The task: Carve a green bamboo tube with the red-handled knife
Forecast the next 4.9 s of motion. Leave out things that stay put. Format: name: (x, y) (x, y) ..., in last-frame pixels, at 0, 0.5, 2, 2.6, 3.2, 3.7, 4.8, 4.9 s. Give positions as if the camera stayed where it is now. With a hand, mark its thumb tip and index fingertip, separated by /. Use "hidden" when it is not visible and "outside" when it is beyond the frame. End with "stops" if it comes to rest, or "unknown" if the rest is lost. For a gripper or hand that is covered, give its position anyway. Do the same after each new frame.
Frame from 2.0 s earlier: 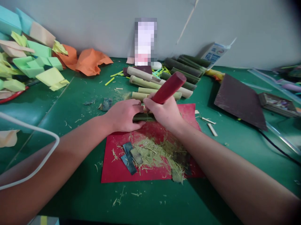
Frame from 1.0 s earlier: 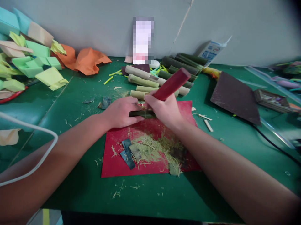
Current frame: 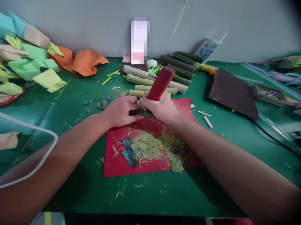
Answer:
red-handled carving knife: (159, 86) (160, 87) (173, 86) (166, 90) (169, 89) (166, 91) stops
green bamboo tube: (143, 112) (143, 113) (146, 113) (145, 112) (148, 118) stops
left hand: (142, 117)/(145, 111) (142, 117)/(144, 111) (142, 118)/(142, 111) (143, 117)/(143, 111) (144, 121)/(145, 115) (144, 124)/(139, 115) (145, 125)/(144, 115) (145, 125)/(144, 115)
right hand: (142, 102)/(148, 107) (141, 100)/(147, 105) (151, 91)/(154, 97) (147, 102)/(149, 104) (146, 100)/(150, 103) (144, 103)/(149, 104) (144, 106)/(150, 110) (143, 106)/(150, 110)

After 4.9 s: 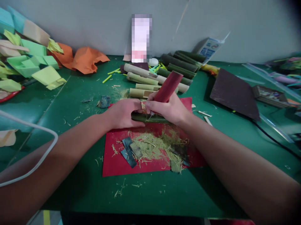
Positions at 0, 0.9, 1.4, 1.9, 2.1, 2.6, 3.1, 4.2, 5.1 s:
red-handled carving knife: (166, 91) (165, 90) (169, 89) (167, 92) (173, 88) (162, 93) (164, 90) (163, 92) (164, 94)
left hand: (145, 124)/(145, 114) (144, 125)/(144, 116) (145, 126)/(143, 117) (145, 125)/(141, 117) (144, 126)/(138, 118) (144, 126)/(145, 116) stops
right hand: (144, 105)/(150, 109) (145, 105)/(149, 109) (148, 103)/(151, 108) (145, 100)/(150, 101) (149, 97)/(153, 103) (145, 108)/(147, 110) (146, 105)/(149, 110) (146, 105)/(149, 110) (146, 109)/(152, 113)

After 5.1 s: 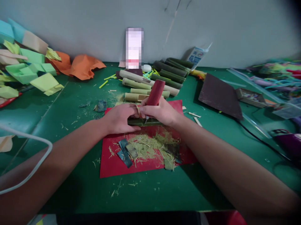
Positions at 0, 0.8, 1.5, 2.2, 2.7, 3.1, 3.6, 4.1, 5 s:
red-handled carving knife: (154, 98) (158, 96) (155, 98) (162, 95) (167, 87) (160, 91) (156, 93) (155, 94) (150, 95)
right hand: (140, 111)/(145, 115) (140, 102)/(145, 105) (139, 111)/(143, 113) (148, 92)/(146, 110) (151, 82)/(149, 85) (149, 85)/(154, 73) (144, 89)/(150, 73) (143, 91)/(147, 77) (137, 88)/(142, 86)

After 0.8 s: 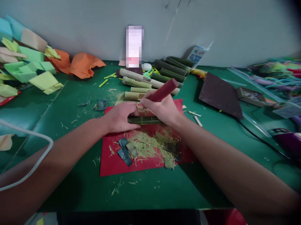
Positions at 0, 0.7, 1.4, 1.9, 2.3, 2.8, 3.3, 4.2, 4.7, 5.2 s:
red-handled carving knife: (159, 94) (155, 96) (162, 94) (168, 85) (161, 90) (156, 92) (155, 92) (151, 94) (155, 93) (151, 96)
green bamboo tube: (146, 121) (146, 121) (147, 121) (147, 121) (147, 122) (147, 122) (147, 123) (147, 124) stops
left hand: (139, 125)/(135, 119) (139, 127)/(138, 118) (140, 126)/(136, 120) (139, 127)/(136, 120) (140, 128)/(136, 121) (140, 128)/(136, 120) (142, 129)/(139, 115) (144, 129)/(139, 120) (145, 132)/(138, 123) (145, 131)/(138, 124)
right hand: (141, 101)/(145, 104) (139, 110)/(143, 112) (149, 91)/(146, 109) (152, 80)/(150, 84) (149, 83)/(154, 71) (144, 87)/(150, 72) (144, 90)/(147, 75) (137, 86)/(142, 84) (144, 85)/(149, 82) (140, 90)/(145, 86)

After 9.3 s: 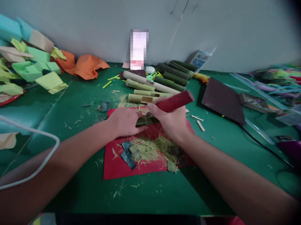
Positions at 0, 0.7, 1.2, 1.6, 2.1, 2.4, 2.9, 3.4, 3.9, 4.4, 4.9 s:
red-handled carving knife: (169, 104) (171, 107) (166, 104) (157, 102) (161, 105) (166, 100) (163, 105) (165, 100) (168, 98) (162, 100) (166, 99)
right hand: (148, 104)/(154, 106) (150, 107)/(152, 111) (147, 109)/(151, 114) (142, 107)/(147, 112) (144, 107)/(147, 113) (147, 107)/(150, 112) (145, 108)/(149, 113) (146, 106)/(149, 110) (146, 106)/(151, 111) (144, 106)/(147, 111) (147, 106)/(151, 110)

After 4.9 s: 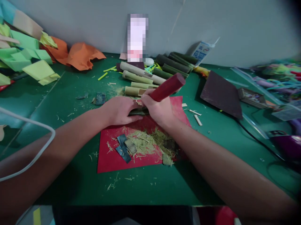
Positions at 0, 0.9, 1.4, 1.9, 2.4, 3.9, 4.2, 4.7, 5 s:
left hand: (141, 117)/(139, 109) (139, 118)/(133, 110) (141, 118)/(137, 110) (140, 119)/(136, 111) (140, 119)/(136, 111) (141, 119)/(136, 111) (140, 119)/(134, 111) (140, 119)/(131, 113) (139, 120)/(132, 113)
right hand: (144, 98)/(148, 103) (144, 98)/(148, 103) (142, 100)/(146, 104) (143, 99)/(147, 103) (143, 98)/(147, 103) (142, 97)/(148, 104) (143, 97)/(147, 103) (140, 94)/(143, 91) (141, 94)/(142, 91)

